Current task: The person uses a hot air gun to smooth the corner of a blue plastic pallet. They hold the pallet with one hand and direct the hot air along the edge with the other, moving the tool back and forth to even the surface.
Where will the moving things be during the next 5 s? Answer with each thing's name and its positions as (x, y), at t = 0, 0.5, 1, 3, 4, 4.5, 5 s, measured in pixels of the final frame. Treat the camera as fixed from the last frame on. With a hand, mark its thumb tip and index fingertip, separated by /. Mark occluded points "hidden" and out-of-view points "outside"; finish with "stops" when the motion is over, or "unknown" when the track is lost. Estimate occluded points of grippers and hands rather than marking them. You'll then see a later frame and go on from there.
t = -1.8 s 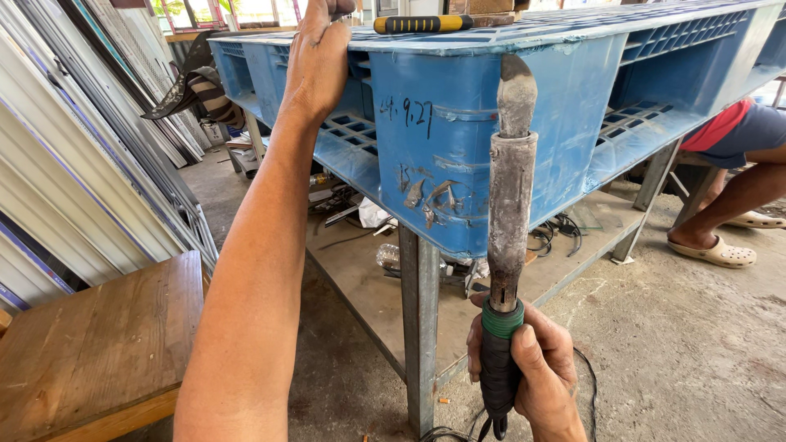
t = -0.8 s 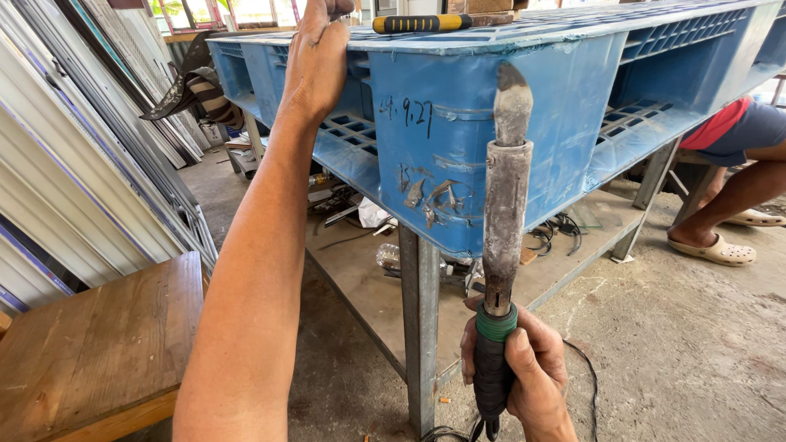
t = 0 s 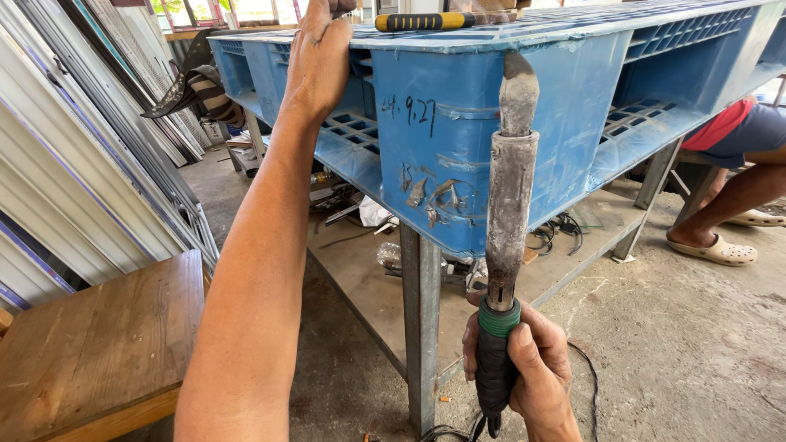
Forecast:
metal heating tool with green and black handle: (505, 246) (508, 245) (512, 244) (576, 238) (600, 252) (579, 252) (571, 245)
right hand: (524, 329)/(477, 296) (525, 329)/(478, 295) (529, 329)/(481, 296) (567, 327)/(540, 297) (599, 342)/(588, 316) (590, 353)/(578, 325) (578, 341)/(568, 313)

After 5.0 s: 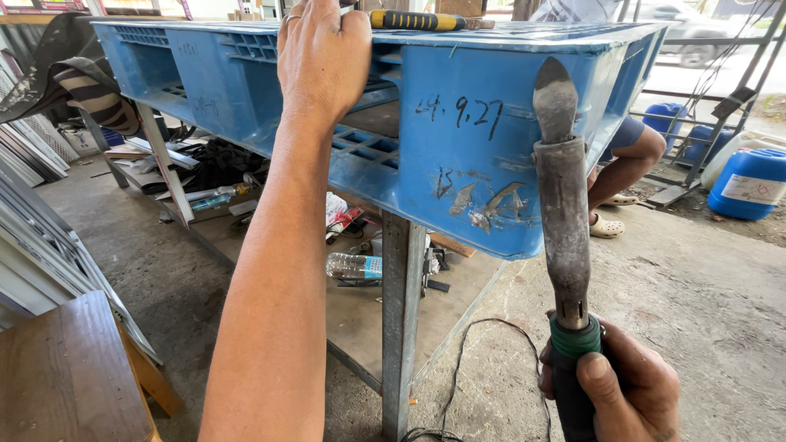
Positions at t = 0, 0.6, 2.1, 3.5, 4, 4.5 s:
metal heating tool with green and black handle: (567, 258) (555, 252) (547, 251) (557, 252) (552, 253) (550, 254)
left hand: (349, 17)/outside (349, 20)/(347, 1) (349, 19)/(347, 8) (345, 12)/(350, 26) (342, 13)/(345, 27) (341, 11)/(343, 22)
right hand: (588, 351)/(564, 321) (566, 340)/(543, 313) (558, 343)/(539, 317) (578, 348)/(554, 318) (574, 344)/(538, 315) (579, 343)/(532, 317)

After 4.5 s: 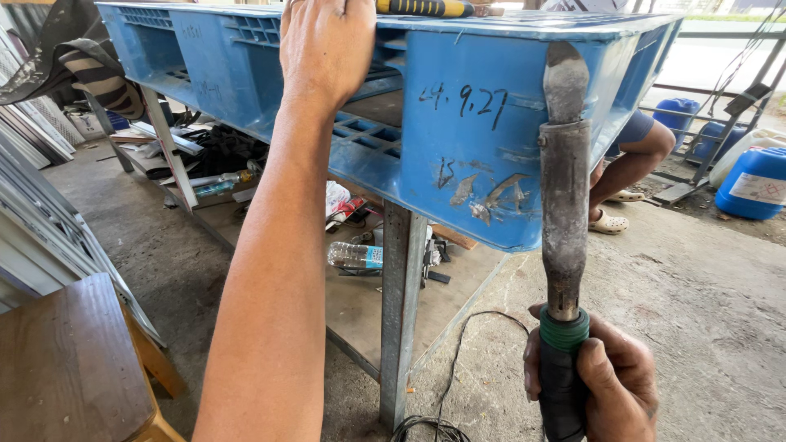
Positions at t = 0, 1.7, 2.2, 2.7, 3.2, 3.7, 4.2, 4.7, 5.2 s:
metal heating tool with green and black handle: (564, 246) (667, 266) (659, 267) (618, 284) (524, 259) (499, 273) (466, 284) (432, 295) (469, 280)
right hand: (590, 337)/(542, 309) (725, 370)/(622, 355) (718, 366)/(619, 359) (653, 391)/(571, 347) (553, 352)/(500, 318) (523, 376)/(476, 338) (489, 394)/(446, 357) (453, 426)/(426, 364) (492, 384)/(456, 337)

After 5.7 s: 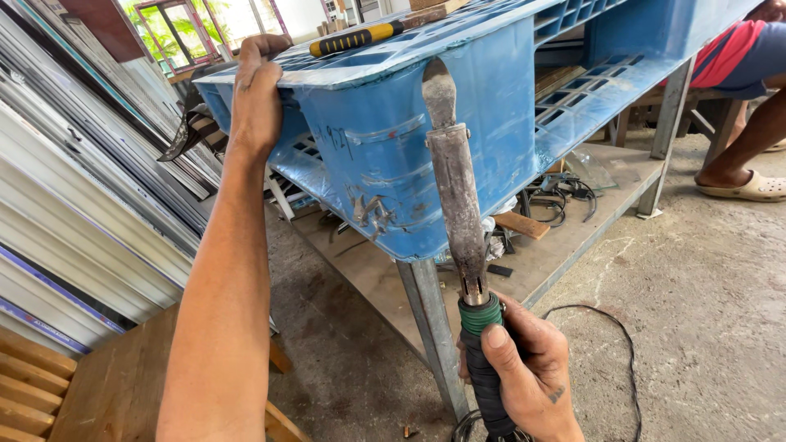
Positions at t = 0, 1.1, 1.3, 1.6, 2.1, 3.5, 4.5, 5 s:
metal heating tool with green and black handle: (467, 246) (458, 244) (456, 243) (458, 244) (458, 245) (438, 258) (509, 244) (496, 243)
left hand: (274, 69)/(283, 47) (275, 73)/(281, 46) (275, 73)/(280, 46) (275, 72)/(282, 48) (279, 72)/(286, 48) (281, 67)/(286, 42) (285, 68)/(290, 43) (289, 71)/(294, 46)
right hand: (491, 332)/(470, 300) (479, 329)/(461, 298) (479, 330)/(461, 297) (480, 330)/(464, 297) (479, 331)/(462, 299) (455, 350)/(454, 310) (532, 344)/(515, 306) (522, 337)/(497, 308)

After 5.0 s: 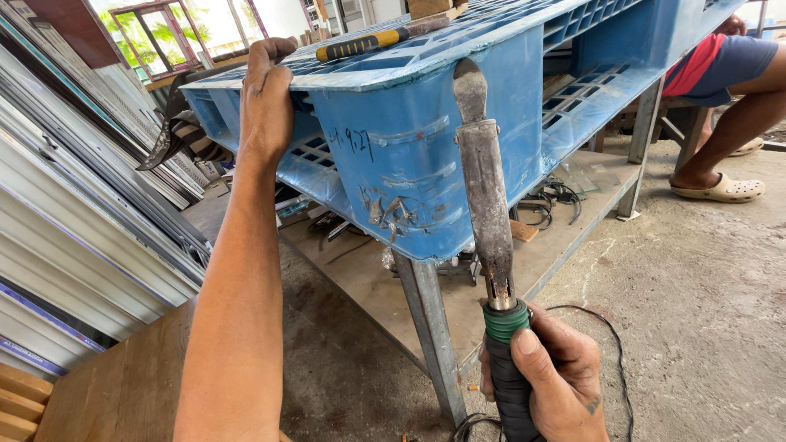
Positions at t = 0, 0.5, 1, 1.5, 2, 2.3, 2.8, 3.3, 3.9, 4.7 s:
metal heating tool with green and black handle: (494, 246) (495, 246) (491, 253) (491, 261) (488, 266) (479, 267) (457, 285) (558, 205) (590, 212) (588, 228)
left hand: (286, 73)/(290, 48) (287, 73)/(292, 53) (290, 76)/(295, 54) (290, 75)/(296, 54) (292, 72)/(299, 50) (289, 75)/(295, 51) (276, 68)/(282, 46) (282, 78)/(288, 56) (285, 81)/(294, 63) (291, 83)/(299, 65)
right hand: (522, 336)/(494, 309) (522, 335)/(496, 307) (515, 343)/(495, 316) (513, 359)/(500, 330) (505, 366)/(486, 336) (498, 371)/(485, 338) (496, 403)/(491, 351) (586, 304)/(611, 242) (638, 311)/(670, 239) (636, 331)/(671, 258)

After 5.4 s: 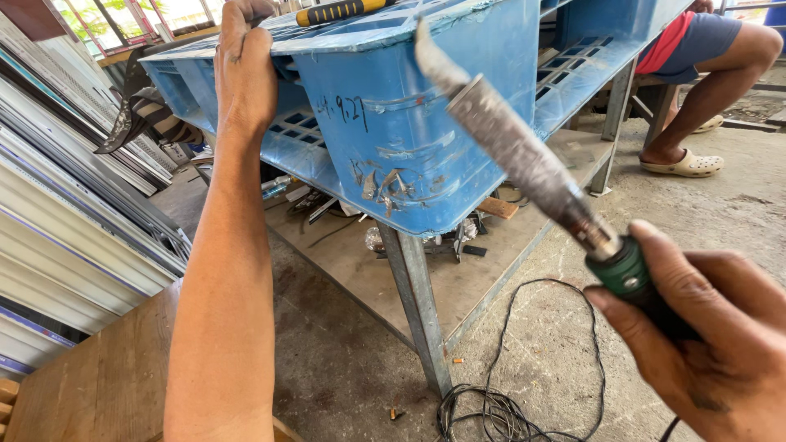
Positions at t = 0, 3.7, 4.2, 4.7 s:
metal heating tool with green and black handle: (559, 199) (714, 251) (544, 299) hidden
right hand: (600, 298)/(639, 228) (780, 403)/(676, 363) (577, 395)/(568, 382) unknown

